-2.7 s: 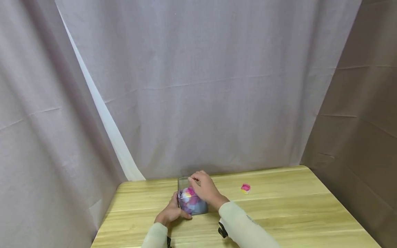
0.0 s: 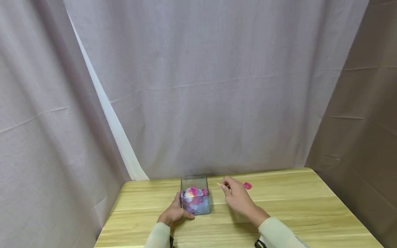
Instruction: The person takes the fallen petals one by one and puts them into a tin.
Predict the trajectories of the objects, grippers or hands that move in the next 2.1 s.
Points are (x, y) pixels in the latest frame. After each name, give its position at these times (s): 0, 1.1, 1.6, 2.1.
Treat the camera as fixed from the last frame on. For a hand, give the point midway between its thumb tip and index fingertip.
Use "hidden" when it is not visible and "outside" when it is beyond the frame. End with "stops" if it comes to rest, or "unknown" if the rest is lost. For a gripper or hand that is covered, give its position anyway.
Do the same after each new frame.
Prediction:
right hand: (227, 186) (203, 186) (202, 185) (201, 183)

